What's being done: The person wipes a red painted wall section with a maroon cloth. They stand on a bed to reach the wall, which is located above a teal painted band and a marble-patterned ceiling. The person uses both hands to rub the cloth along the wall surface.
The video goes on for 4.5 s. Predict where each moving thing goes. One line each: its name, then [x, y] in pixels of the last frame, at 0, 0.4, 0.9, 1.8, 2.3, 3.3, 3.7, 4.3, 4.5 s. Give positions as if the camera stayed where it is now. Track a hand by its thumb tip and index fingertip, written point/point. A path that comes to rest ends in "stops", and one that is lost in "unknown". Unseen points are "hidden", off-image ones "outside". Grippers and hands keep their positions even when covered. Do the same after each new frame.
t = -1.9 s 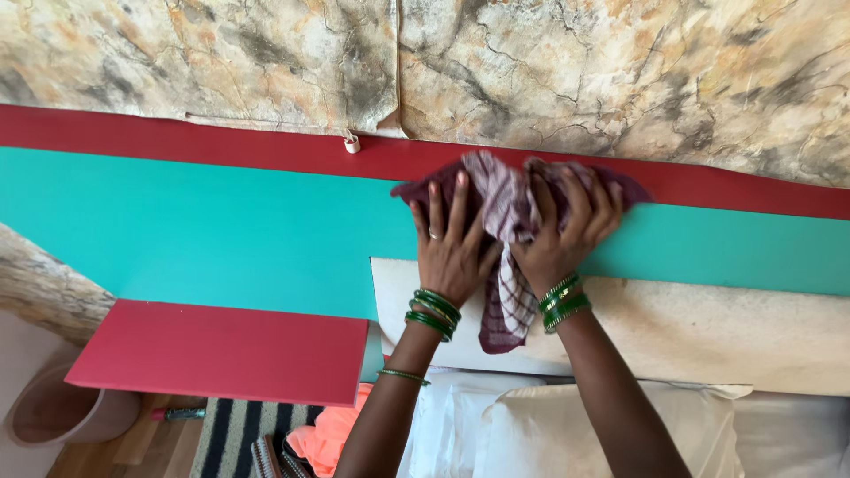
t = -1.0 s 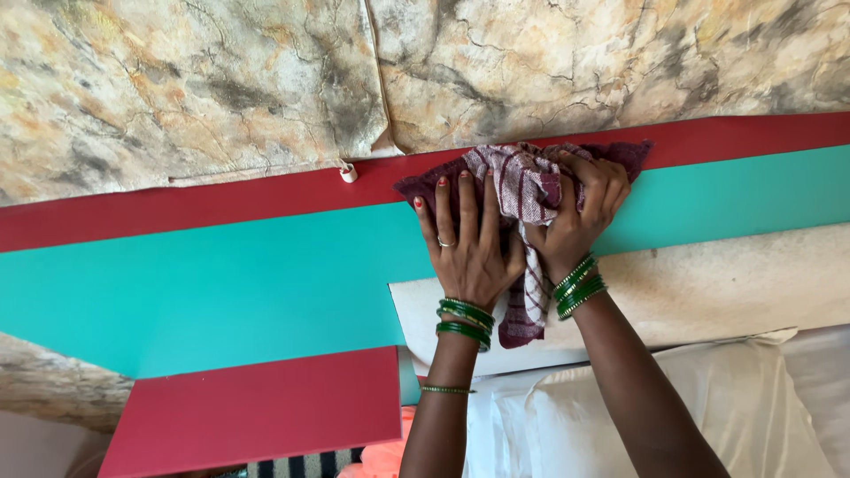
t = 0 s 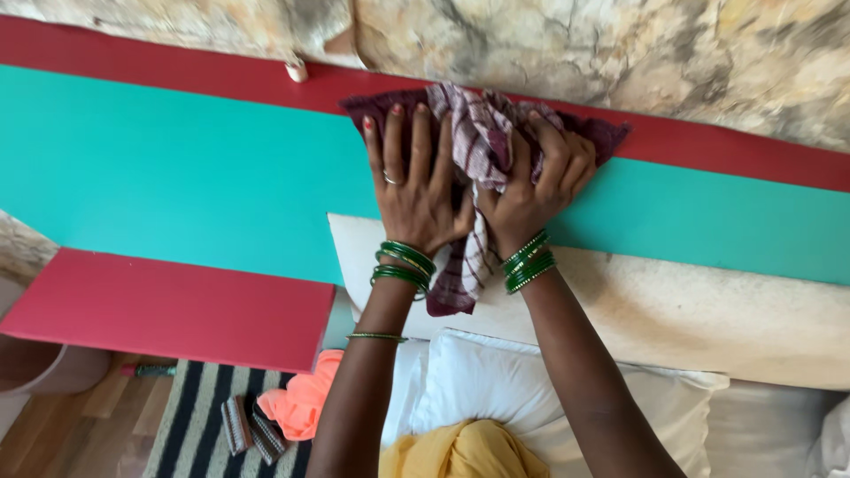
maroon and white checked cloth: [478, 159] [477, 153] [475, 153] [469, 152] [468, 218] [418, 131] [416, 132] [481, 152] [604, 171]
left hand: [471, 180]/[443, 111] [470, 173]/[441, 107] [463, 172]/[442, 106] [447, 166]/[438, 106] [452, 238]/[417, 205] [412, 144]/[399, 104] [409, 137]/[394, 100] [468, 145]/[454, 105] [579, 176]/[571, 153]
right hand: [481, 152]/[516, 125] [482, 159]/[508, 117] [471, 159]/[510, 123] [457, 177]/[504, 125] [465, 221]/[507, 184] [397, 124]/[440, 90] [402, 128]/[445, 96] [484, 156]/[513, 116] [605, 170]/[636, 136]

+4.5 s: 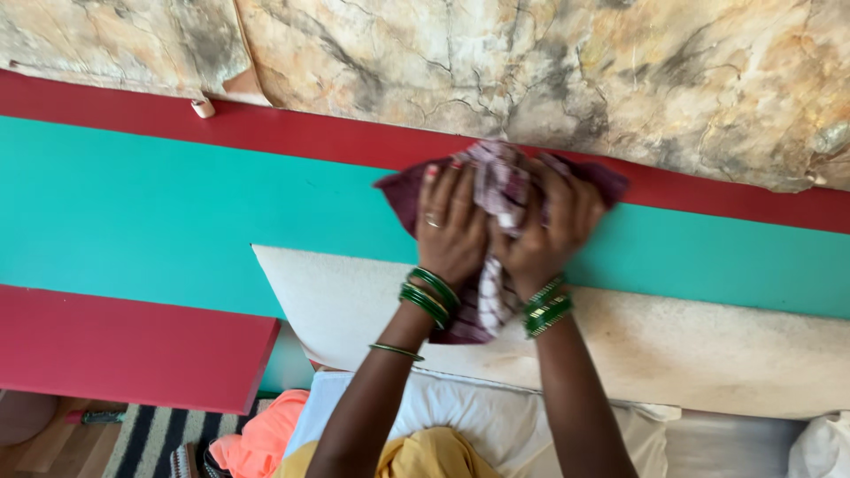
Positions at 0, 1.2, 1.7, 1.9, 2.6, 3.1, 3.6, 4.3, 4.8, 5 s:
maroon and white checked cloth: [499, 206] [285, 184] [547, 213] [557, 212] [343, 198] [360, 215] [476, 249] [555, 231] [372, 201] [333, 199]
left hand: [484, 211]/[476, 189] [293, 188]/[253, 153] [535, 224]/[518, 187] [553, 221]/[542, 185] [343, 192]/[297, 158] [346, 187]/[251, 167] [437, 249]/[402, 191] [531, 233]/[505, 209] [359, 196]/[269, 194] [317, 193]/[242, 198]
right hand: [488, 204]/[520, 172] [264, 199]/[282, 152] [540, 224]/[592, 170] [559, 221]/[606, 174] [315, 202]/[360, 159] [358, 218]/[388, 181] [510, 243]/[577, 236] [583, 207]/[650, 175] [375, 193]/[384, 146] [331, 181]/[311, 138]

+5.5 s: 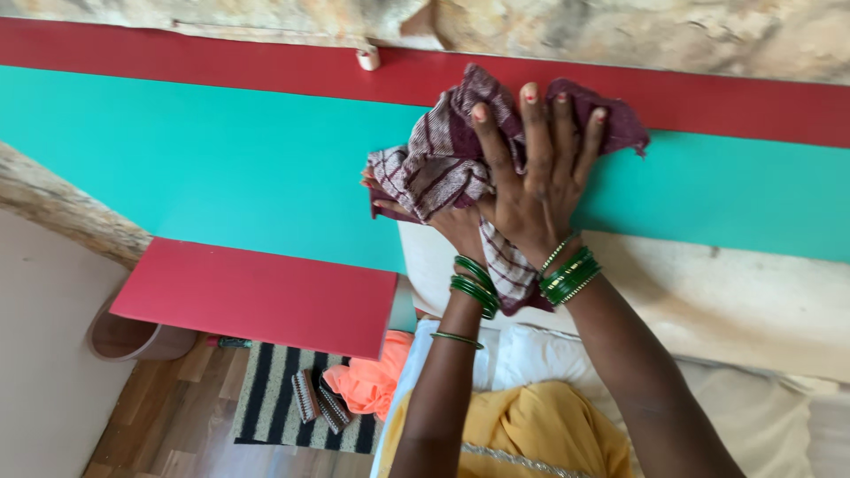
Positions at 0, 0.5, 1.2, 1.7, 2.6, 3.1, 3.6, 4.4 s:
maroon and white checked cloth: [471, 162] [663, 188] [733, 195] [536, 174] [676, 180] [497, 157] [577, 188] [550, 144]
left hand: [462, 185]/[458, 173] [628, 199]/[612, 150] [670, 213]/[677, 168] [510, 194]/[490, 173] [659, 165]/[615, 100] [503, 134]/[480, 89] [606, 187]/[551, 125] [550, 145]/[518, 107]
right hand: [450, 180]/[479, 111] [647, 212]/[768, 137] [737, 193]/outside [558, 182]/[583, 126] [725, 174]/[791, 119] [506, 158]/[539, 104] [595, 191]/[620, 152] [544, 158]/[605, 83]

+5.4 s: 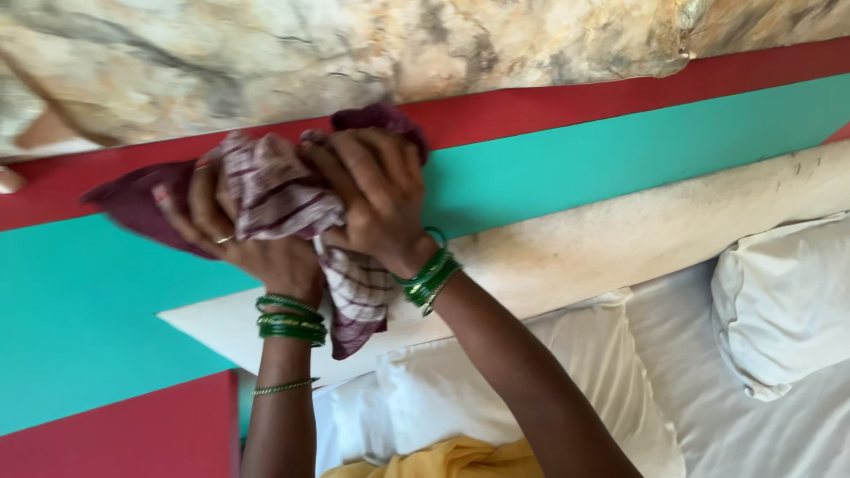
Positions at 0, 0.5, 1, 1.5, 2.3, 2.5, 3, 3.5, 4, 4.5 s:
maroon and white checked cloth: [290, 202] [612, 134] [613, 98] [712, 42] [713, 33] [707, 49] [701, 50] [731, 62] [825, 73] [711, 181]
left hand: [296, 172]/[267, 146] [609, 116]/[576, 93] [593, 105]/[576, 95] [707, 69]/[649, 48] [724, 54]/[682, 45] [725, 76]/[690, 56] [734, 62]/[699, 42] [715, 76]/[675, 70] [800, 88]/[770, 70] [690, 171]/[708, 143]
right hand: [300, 213]/[313, 146] [601, 127]/[620, 88] [633, 82]/[636, 52] [742, 9]/outside outside outside/[744, 1] [739, 18]/[743, 10] [776, 21]/[777, 16] outside [669, 184]/[646, 176]

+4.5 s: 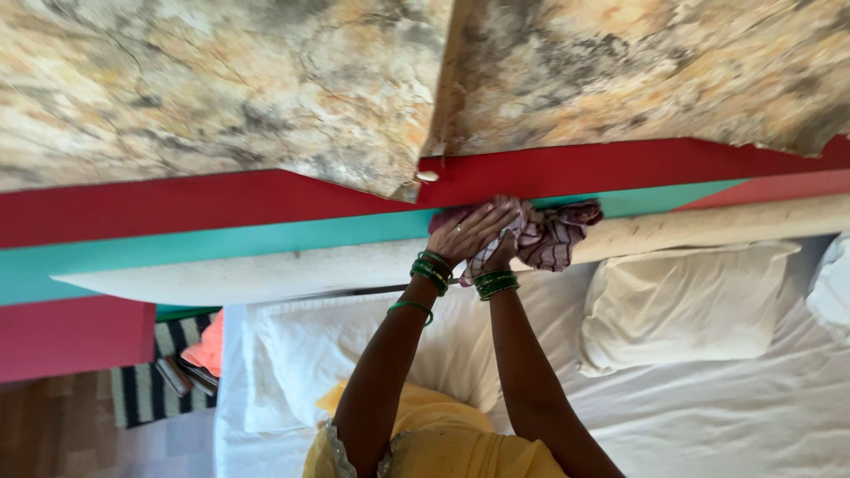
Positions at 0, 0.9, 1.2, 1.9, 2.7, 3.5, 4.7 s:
maroon and white checked cloth: [525, 234] [375, 246] [471, 214] [544, 204] [443, 221] [618, 189] [610, 191]
left hand: [494, 228]/[511, 210] [378, 242]/[360, 227] [454, 212]/[443, 192] [524, 210]/[525, 187] [446, 237]/[443, 218] [616, 192]/[597, 165] [616, 200]/[601, 171]
right hand: [508, 218]/[495, 205] [362, 259]/[362, 247] [473, 209]/[477, 202] [534, 190]/[554, 182] [464, 215]/[476, 190] [623, 183]/[659, 163] [643, 176]/[659, 162]

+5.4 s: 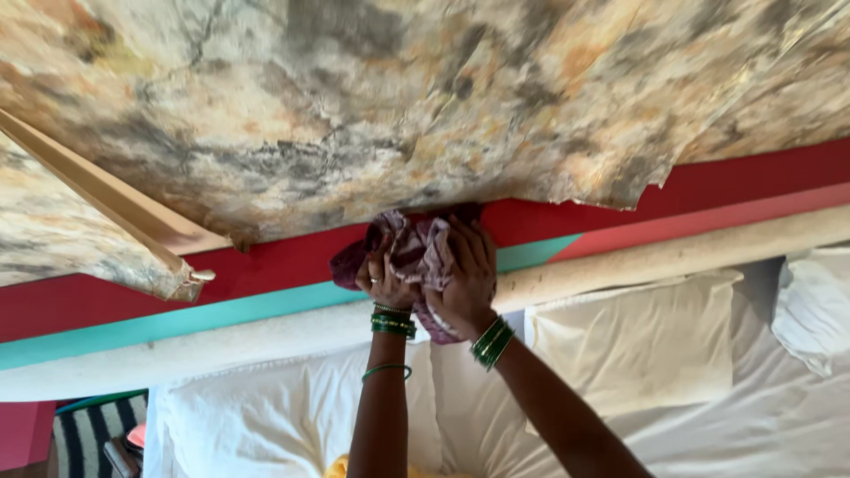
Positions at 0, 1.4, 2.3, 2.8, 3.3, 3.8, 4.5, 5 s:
maroon and white checked cloth: [417, 260] [446, 256] [499, 253] [377, 304] [470, 279] [438, 265] [419, 288] [419, 261]
left hand: [420, 259]/[398, 240] [429, 262]/[407, 235] [495, 280]/[475, 264] [398, 297]/[369, 281] [459, 276]/[437, 253] [432, 271]/[418, 252] [435, 295]/[407, 271] [417, 260]/[395, 239]
right hand: [424, 271]/[438, 229] [466, 240]/[498, 213] [508, 263]/[544, 223] [387, 297]/[371, 282] [473, 292]/[496, 272] [424, 290]/[436, 267] [418, 301]/[433, 262] [434, 254]/[460, 213]

